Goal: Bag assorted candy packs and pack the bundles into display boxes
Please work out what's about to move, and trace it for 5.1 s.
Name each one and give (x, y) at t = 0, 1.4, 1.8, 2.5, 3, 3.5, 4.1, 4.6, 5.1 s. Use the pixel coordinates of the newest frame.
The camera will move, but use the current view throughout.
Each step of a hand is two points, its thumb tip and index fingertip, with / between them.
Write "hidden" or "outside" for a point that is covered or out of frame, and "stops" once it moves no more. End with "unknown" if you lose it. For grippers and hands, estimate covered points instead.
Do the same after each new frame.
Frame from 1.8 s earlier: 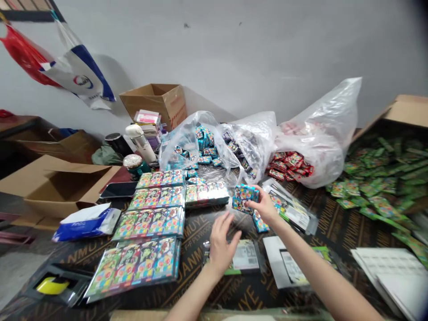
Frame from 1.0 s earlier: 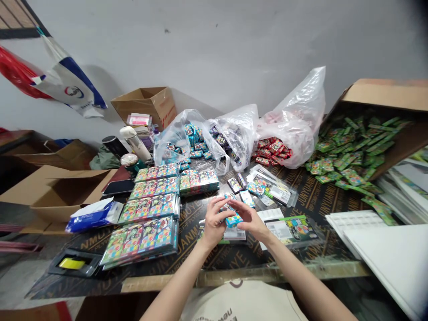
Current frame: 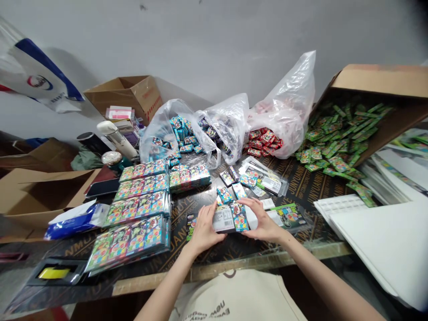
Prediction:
dark purple candy pack: (227, 178) (231, 179) (238, 213) hidden hidden hidden hidden hidden hidden
red candy pack: hidden hidden hidden hidden (255, 141) (224, 190) (240, 236) (240, 236) (242, 227)
left hand: (223, 235)/(219, 201) (218, 234)/(214, 211) (223, 229)/(220, 204) (220, 225)/(217, 202) (225, 241)/(233, 220) (221, 193)/(224, 201) (222, 242)/(217, 212) (220, 230)/(215, 206) (218, 225)/(212, 202)
right hand: (244, 231)/(238, 204) (229, 189)/(224, 172) (242, 225)/(230, 203) (245, 184)/(242, 176) (252, 147)/(253, 145) (237, 203)/(231, 196) (238, 207)/(234, 200) (233, 216)/(230, 215) (243, 239)/(242, 214)

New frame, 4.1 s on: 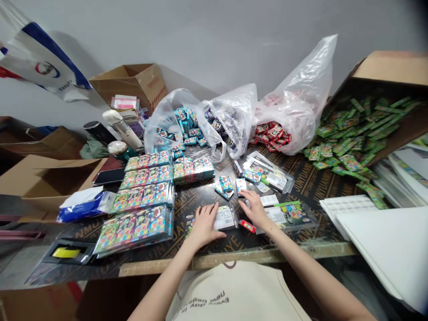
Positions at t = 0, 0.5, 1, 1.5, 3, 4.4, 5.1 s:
clear bag with printed card: (211, 222) (212, 218) (208, 211) (216, 218) hidden (211, 223) (213, 221)
red candy pack: (247, 226) (247, 226) (246, 222) (249, 217) hidden hidden hidden
green candy pack: hidden hidden hidden hidden (315, 156) (222, 195) (242, 209)
left hand: (224, 235)/(219, 206) (222, 223)/(218, 200) (220, 218)/(215, 196) (226, 232)/(228, 205) unknown
right hand: (241, 201)/(237, 195) (235, 211)/(233, 209) (245, 233)/(245, 209) (247, 229)/(235, 204) (312, 151)/(328, 147) (224, 211)/(229, 181) (245, 221)/(243, 198)

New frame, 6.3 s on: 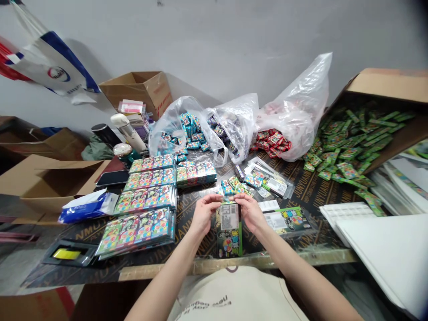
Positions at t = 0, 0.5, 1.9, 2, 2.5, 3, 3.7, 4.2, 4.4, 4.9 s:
clear bag with printed card: (229, 229) (228, 228) (230, 229) (230, 229) (230, 231) (221, 221) (205, 224) (231, 220) (231, 230) (232, 230)
left hand: (222, 204)/(222, 199) (225, 202)/(222, 203) (224, 206)/(229, 206) (224, 207)/(227, 208) (231, 208)/(227, 211) (221, 216)/(223, 198) (217, 247)/(226, 227) (227, 207)/(227, 202) (226, 210)/(227, 205) (230, 211)/(235, 209)
right hand: (236, 200)/(236, 197) (234, 200)/(233, 202) (257, 197)/(258, 199) (247, 196)/(249, 199) (229, 203)/(232, 205) (264, 192)/(263, 189) (266, 204)/(265, 206) (257, 197)/(258, 189) (240, 202)/(239, 190) (242, 194)/(244, 194)

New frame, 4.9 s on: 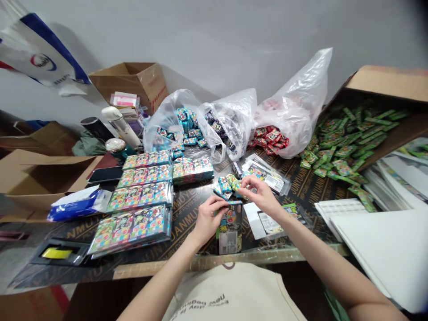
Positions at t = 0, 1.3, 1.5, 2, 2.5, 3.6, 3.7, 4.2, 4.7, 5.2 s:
clear bag with printed card: (229, 228) (200, 169) (194, 167) stops
clear bag with printed card: (265, 174) (265, 174) (265, 174) (266, 171) (266, 173) (214, 226) (212, 228) (211, 229) (207, 221) (211, 219)
left hand: (227, 209)/(232, 207) (214, 178)/(220, 166) (209, 170)/(215, 161) (224, 195)/(225, 183) (226, 212)/(225, 198) (220, 223)/(227, 212) (221, 224)/(228, 213) (215, 212)/(220, 206) (212, 209)/(212, 210) (212, 222)/(218, 198)
right hand: (240, 192)/(241, 192) (254, 182)/(253, 179) (253, 190)/(253, 184) (265, 182)/(271, 167) (271, 167)/(275, 167) (223, 208)/(230, 200) (222, 216)/(229, 208) (222, 203)/(224, 183) (214, 211)/(214, 206) (223, 203)/(231, 189)

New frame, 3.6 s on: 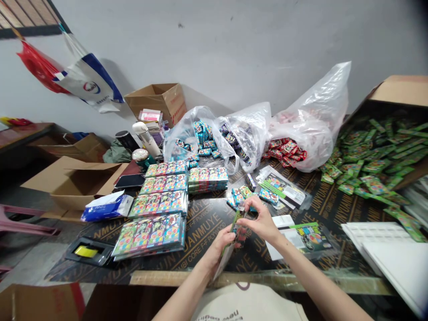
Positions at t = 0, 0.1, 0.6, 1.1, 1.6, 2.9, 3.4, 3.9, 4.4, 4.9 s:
clear bag with printed card: (231, 239) (229, 241) (228, 242) (225, 233) (229, 231) (231, 259) (232, 237) (228, 222) (236, 226) (242, 238)
left hand: (236, 236)/(243, 225) (237, 237)/(244, 226) (231, 224)/(236, 218) (228, 220)/(228, 221) (229, 234)/(234, 210) (242, 256)/(245, 236) (231, 229)/(234, 232) (226, 217)/(226, 219) (231, 220)/(229, 210) (235, 213)/(237, 209)
right hand: (238, 220)/(246, 213) (238, 229)/(245, 221) (238, 215)/(240, 195) (230, 224)/(229, 218) (238, 216)/(247, 201) unknown

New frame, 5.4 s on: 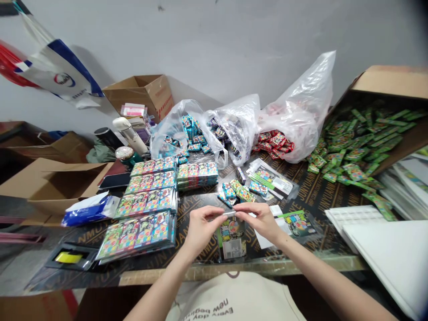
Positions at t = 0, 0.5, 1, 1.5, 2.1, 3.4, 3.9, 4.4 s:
clear bag with printed card: (231, 236) (232, 239) (234, 239) (234, 239) (213, 230) (204, 238) (208, 239) (210, 233)
blue candy pack: (229, 190) (229, 190) (229, 190) (229, 190) (230, 191) (251, 235) (243, 220) (238, 224)
left hand: (226, 218)/(227, 214) (228, 219)/(225, 220) (230, 226)/(234, 224) (227, 228)/(232, 226) (192, 218)/(190, 216) (228, 254)/(223, 216) (227, 245)/(223, 211) (228, 241)/(221, 206)
right hand: (239, 215)/(234, 211) (236, 223)/(232, 217) (239, 217)/(236, 219) (247, 224)/(243, 216) (231, 201)/(225, 184) (258, 249)/(244, 220) (245, 233)/(241, 207) (246, 239)/(237, 212)

